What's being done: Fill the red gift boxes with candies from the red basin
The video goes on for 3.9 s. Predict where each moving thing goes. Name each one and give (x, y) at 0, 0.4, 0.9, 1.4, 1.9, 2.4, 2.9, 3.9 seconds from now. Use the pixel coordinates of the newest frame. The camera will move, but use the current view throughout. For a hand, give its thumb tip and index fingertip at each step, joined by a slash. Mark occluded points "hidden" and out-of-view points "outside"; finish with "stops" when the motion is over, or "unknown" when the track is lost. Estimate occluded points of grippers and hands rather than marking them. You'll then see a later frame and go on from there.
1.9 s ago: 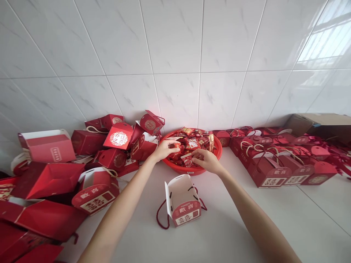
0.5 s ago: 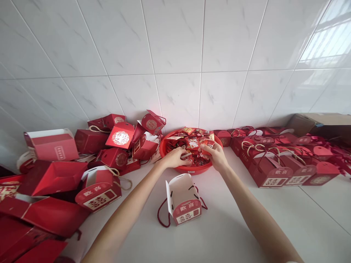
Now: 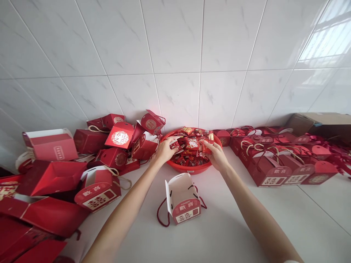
handful of red and orange candy packets: (204, 146) (203, 145) (203, 146) (201, 147) (201, 143) (200, 144) (200, 144) (190, 147)
left hand: (176, 149)/(177, 142) (174, 146)/(179, 142) (188, 155)/(191, 149) (184, 146)/(190, 142) (185, 152)/(190, 150) (186, 165)/(187, 167) (185, 156)/(180, 159) (178, 152)/(176, 152)
right hand: (203, 141)/(200, 142) (204, 140)/(202, 142) (203, 141)/(202, 144) (205, 141)/(202, 142) (205, 141)/(203, 141) (205, 141)/(204, 142) (205, 141)/(203, 141) (194, 148)/(193, 146)

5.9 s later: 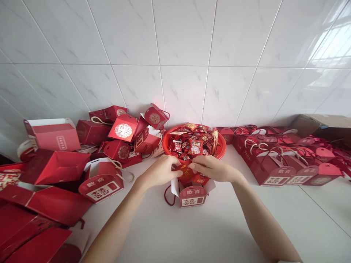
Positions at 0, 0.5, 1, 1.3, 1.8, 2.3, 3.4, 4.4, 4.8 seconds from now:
red gift box with white double-happiness label: hidden (190, 190) (190, 191) (191, 191) (192, 191) (193, 192) (193, 193) (194, 195) (196, 195)
handful of red and orange candy packets: (187, 172) (186, 172) (188, 171) (191, 172) (190, 190) (191, 191) hidden hidden hidden
right hand: (189, 165)/(200, 174) (185, 157)/(192, 170) (190, 165)/(189, 161) (198, 165)/(194, 165) (195, 184)/(186, 185) (203, 185)/(194, 180) (196, 195)/(197, 193) (208, 170)/(214, 180) (194, 179)/(199, 182)

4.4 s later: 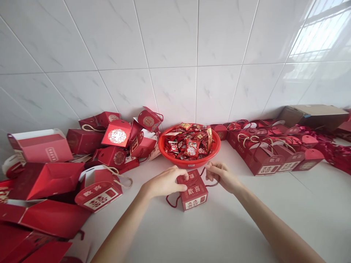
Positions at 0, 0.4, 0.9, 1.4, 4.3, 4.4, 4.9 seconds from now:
red gift box with white double-happiness label: (193, 191) (194, 192) (195, 190) (199, 187) (316, 157) stops
left hand: (185, 188)/(186, 183) (184, 189)/(188, 184) (189, 163)/(192, 154) (199, 178)/(195, 155) (212, 197)/(214, 200) (212, 198)/(215, 200) (168, 144)/(169, 145)
right hand: (204, 166)/(211, 175) (191, 177)/(197, 179) (188, 173)/(202, 174) (197, 168)/(206, 174) (288, 123)/(291, 125) (267, 124)/(267, 125) (193, 224)/(194, 224)

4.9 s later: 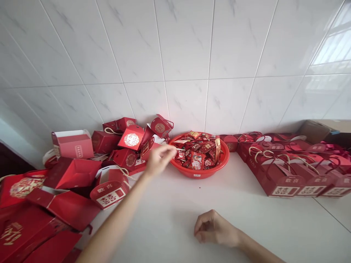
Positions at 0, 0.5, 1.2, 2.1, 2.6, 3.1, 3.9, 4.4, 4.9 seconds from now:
red gift box with round gold emblem: (160, 126) (161, 126) (169, 125) (202, 196) (203, 205) (197, 206) (194, 203) stops
handful of red and white candy packets: hidden hidden hidden (198, 160) (198, 160) (198, 160) (196, 154) (203, 148) (213, 144)
left hand: (175, 151)/(176, 152) (160, 120)/(156, 114) (170, 117)/(171, 116) (210, 215)/(209, 222) (199, 216)/(210, 197) (196, 214)/(203, 188) (197, 149)/(198, 147) (194, 147)/(195, 149) (193, 150)/(195, 149)
right hand: (194, 238)/(196, 238) (194, 235)/(194, 234) (194, 232)/(195, 231) (211, 201)/(222, 206) (217, 188)/(218, 193) (214, 180)/(215, 197) (195, 151)/(203, 152) (205, 141)/(202, 143) (216, 137)/(213, 139)

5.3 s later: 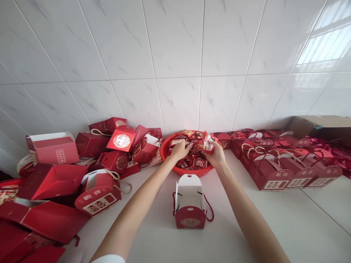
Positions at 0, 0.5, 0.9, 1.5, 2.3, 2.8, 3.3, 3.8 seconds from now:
left hand: (189, 146)/(191, 148) (191, 141)/(194, 139) (187, 155)/(190, 148) (191, 156)/(193, 155) (190, 143)/(190, 137) (196, 148)/(194, 144) (192, 164)/(194, 152) (192, 161)/(197, 152)
right hand: (207, 140)/(206, 139) (199, 142)/(200, 140) (206, 139)/(205, 138) (206, 140)/(206, 138) (200, 142)/(202, 140) (194, 144)/(196, 142) (206, 138)/(206, 137) (208, 138)/(206, 137)

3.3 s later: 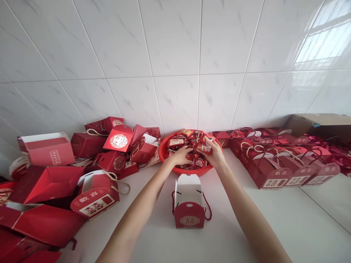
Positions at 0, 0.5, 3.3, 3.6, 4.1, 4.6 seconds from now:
handful of red and white candy packets: (205, 144) (204, 143) (189, 168) (189, 169) (190, 166) (190, 189)
left hand: (191, 163)/(193, 152) (192, 160)/(196, 152) (172, 191)/(176, 193) (171, 183)/(181, 182) (176, 210)/(183, 181) (173, 215)/(187, 182)
right hand: (205, 138)/(205, 136) (207, 137)/(205, 136) (180, 183)/(189, 174) (183, 178)/(192, 173) (184, 168)/(188, 168) (188, 185)/(180, 172)

